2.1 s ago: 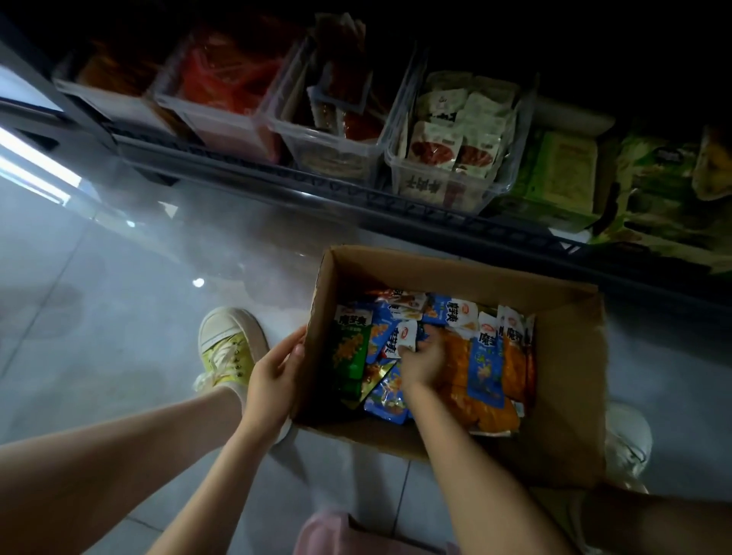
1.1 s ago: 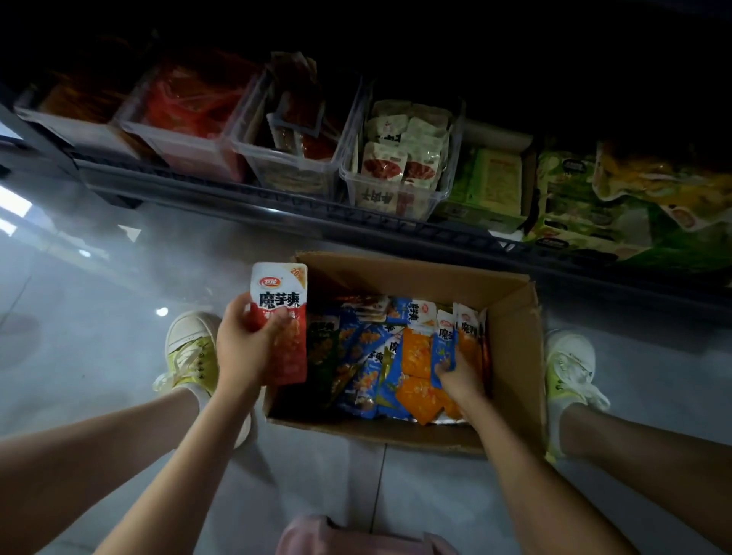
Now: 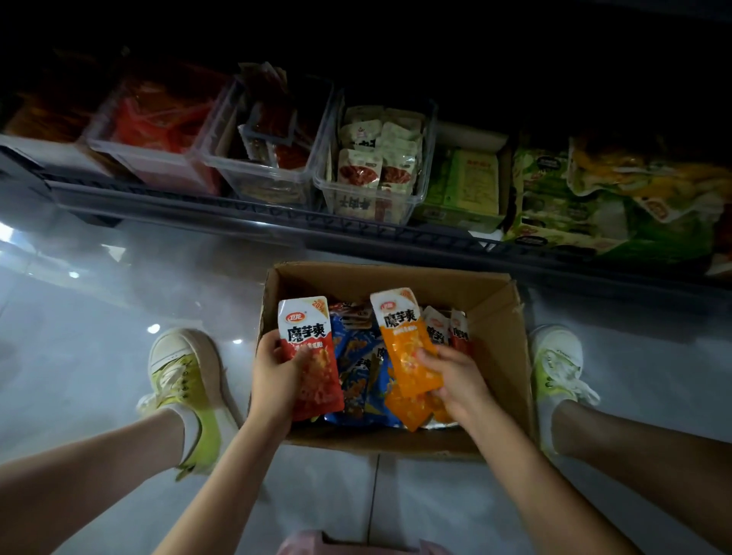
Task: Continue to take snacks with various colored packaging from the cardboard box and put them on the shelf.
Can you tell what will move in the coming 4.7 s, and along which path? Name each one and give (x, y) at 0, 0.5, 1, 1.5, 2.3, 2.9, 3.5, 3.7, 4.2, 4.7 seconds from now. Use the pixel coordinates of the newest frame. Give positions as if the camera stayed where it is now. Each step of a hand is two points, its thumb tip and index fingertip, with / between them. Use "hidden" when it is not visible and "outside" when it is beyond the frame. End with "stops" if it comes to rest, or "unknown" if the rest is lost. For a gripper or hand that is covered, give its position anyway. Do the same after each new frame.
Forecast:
red konjac snack packet: (311, 356) (320, 342) (311, 340) (310, 342) (344, 253) (531, 97) hidden hidden hidden hidden
orange konjac snack packet: (406, 342) (361, 362) (349, 357) (349, 356) (401, 389) outside hidden hidden outside outside
red konjac snack packet: (460, 334) (460, 334) (415, 336) (418, 340) (426, 323) (709, 79) outside hidden outside outside
left hand: (307, 342)/(296, 329) (337, 344)/(314, 325) (328, 340)/(303, 320) (329, 338)/(313, 322) (404, 284)/(382, 255) (603, 85)/(591, 50) outside unknown
right hand: (412, 354)/(410, 349) (385, 353)/(383, 362) (420, 370)/(422, 345) (410, 346)/(414, 341) (412, 313)/(431, 238) outside unknown

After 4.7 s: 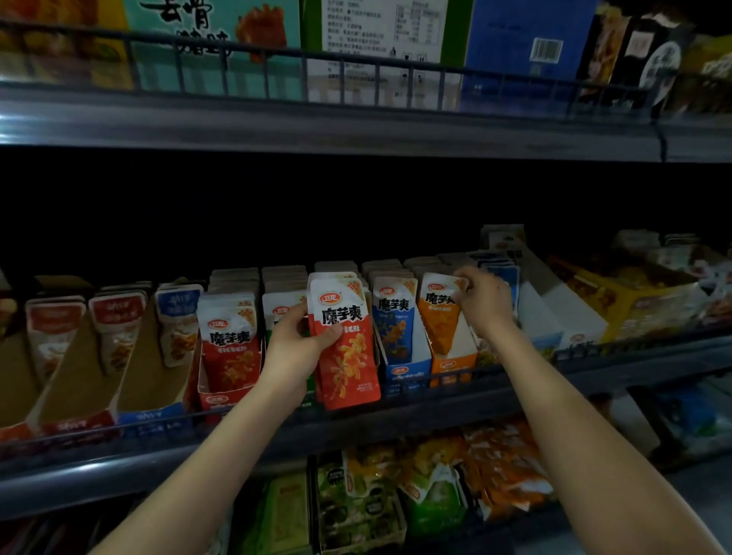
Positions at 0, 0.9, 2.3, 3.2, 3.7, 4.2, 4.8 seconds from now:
red konjac snack packet: (344, 341) (355, 357) (241, 346) (237, 348) stops
left hand: (341, 319)/(323, 301) (353, 337)/(343, 329) (165, 399)/(122, 387) (171, 401)/(126, 397) (109, 461)/(76, 450) outside outside
right hand: (452, 290)/(453, 273) (379, 328)/(384, 304) (244, 338)/(263, 300) (230, 334)/(236, 277) (232, 383)/(250, 343) outside outside

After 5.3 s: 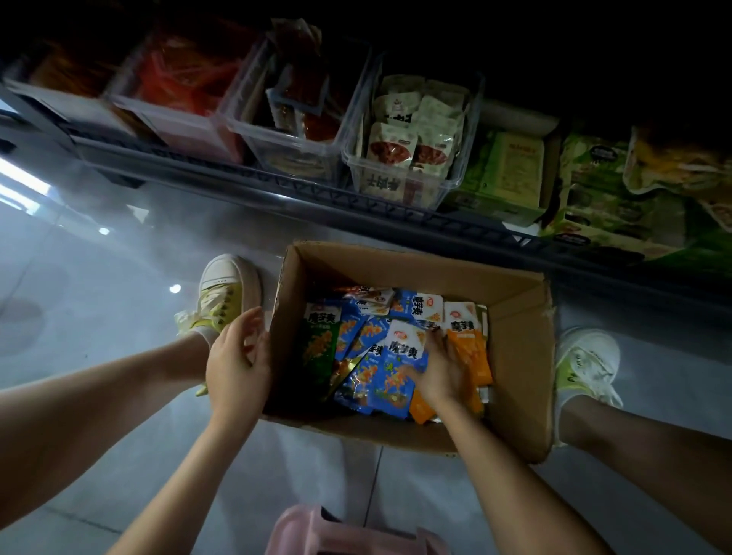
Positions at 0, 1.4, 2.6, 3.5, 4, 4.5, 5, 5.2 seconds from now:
blue konjac snack packets: (398, 367) (342, 351) (428, 330) hidden hidden hidden hidden hidden
blue konjac snack packet: hidden (388, 356) (528, 344) hidden hidden hidden hidden hidden
left hand: (262, 332)/(257, 311) (336, 340)/(326, 309) (409, 303)/(398, 251) unknown
right hand: (400, 363)/(426, 328) (415, 336)/(420, 325) (600, 254)/(589, 251) unknown

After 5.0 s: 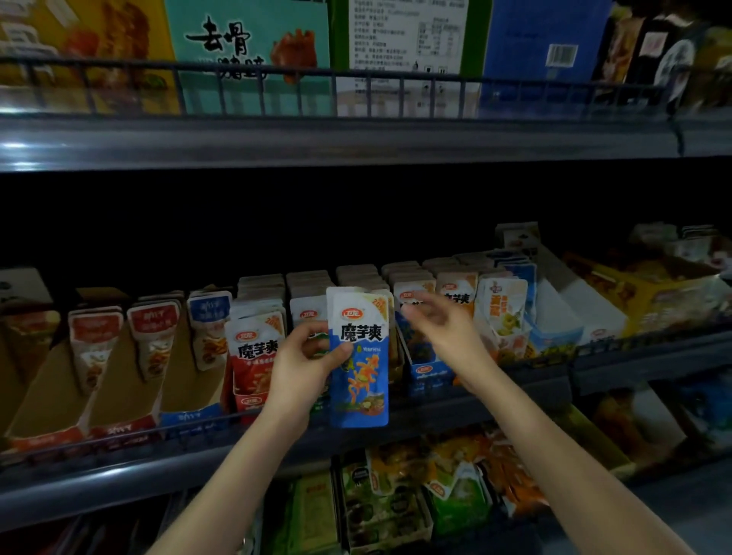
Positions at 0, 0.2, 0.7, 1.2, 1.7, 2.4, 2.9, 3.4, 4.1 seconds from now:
blue konjac snack packets: (359, 357) (393, 383) (435, 303) (425, 321) (426, 327) (421, 324) (425, 343) (420, 323) (410, 354)
left hand: (349, 342)/(335, 326) (386, 368)/(375, 358) (270, 385)/(225, 366) (280, 382)/(232, 364) (280, 383)/(231, 365) (280, 383)/(232, 366) (241, 431)/(201, 415) (231, 438)/(199, 423) outside
right hand: (403, 309)/(410, 288) (407, 354)/(402, 340) (455, 288)/(451, 293) (434, 320)/(437, 314) (431, 319)/(435, 284) (428, 317)/(420, 279) (451, 351)/(447, 323) (425, 331)/(423, 302) outside/(327, 533)

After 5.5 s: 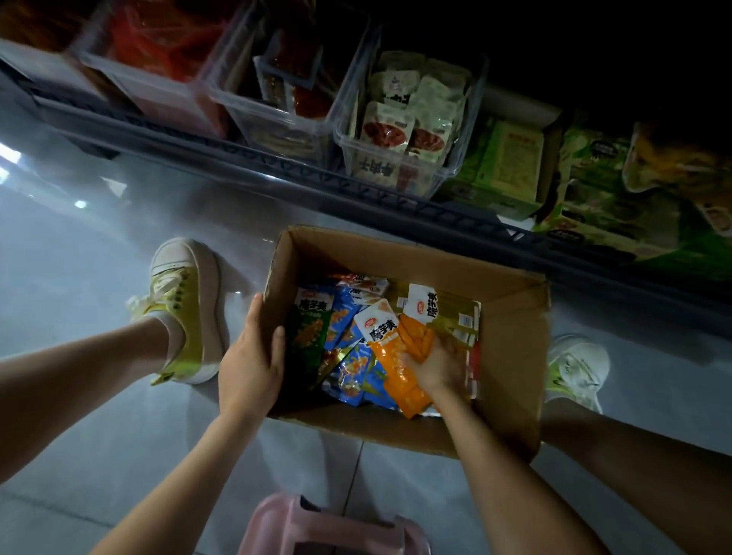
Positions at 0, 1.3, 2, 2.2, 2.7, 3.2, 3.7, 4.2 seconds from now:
orange konjac snack packets: (392, 356) (340, 344) (412, 360) (407, 366) (309, 347) (332, 323) (340, 325) (382, 360)
orange konjac snack packet: hidden hidden hidden hidden (427, 371) (407, 355) (411, 361) (493, 331)
left hand: (282, 326)/(258, 290) (321, 335)/(320, 316) (368, 336)/(370, 318) (395, 326)/(383, 307) (312, 331)/(295, 312) (330, 314)/(317, 299) (336, 314)/(324, 298) (375, 324)/(361, 301)
right hand: (399, 351)/(431, 330) (420, 377)/(450, 354) (435, 355)/(452, 338) (402, 347)/(428, 350) (436, 372)/(445, 361) (399, 365)/(395, 352) (408, 343)/(447, 326) (517, 336)/(528, 309)

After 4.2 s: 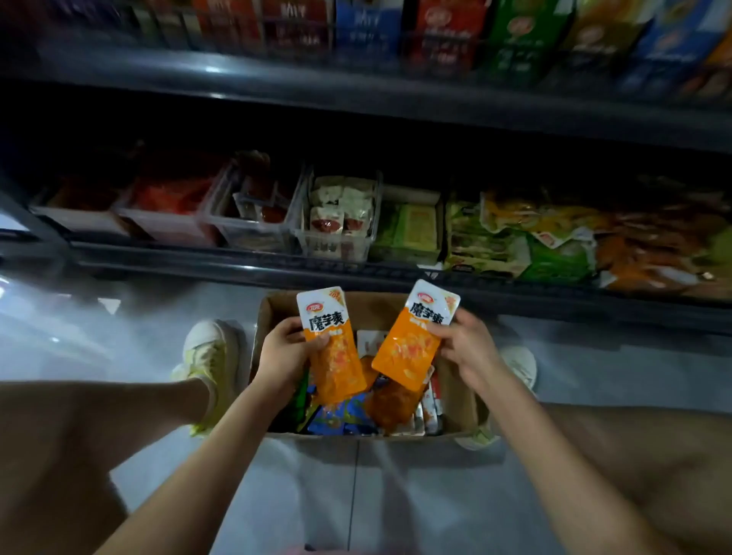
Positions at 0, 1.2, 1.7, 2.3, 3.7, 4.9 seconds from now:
orange konjac snack packets: (332, 344) outside outside outside outside outside
orange konjac snack packet: (416, 334) outside outside (725, 5) outside hidden
left hand: (330, 337)/(320, 324) outside outside outside (548, 51)/(542, 20) (557, 46)/(544, 15)
right hand: (424, 328)/(427, 309) outside outside outside outside outside

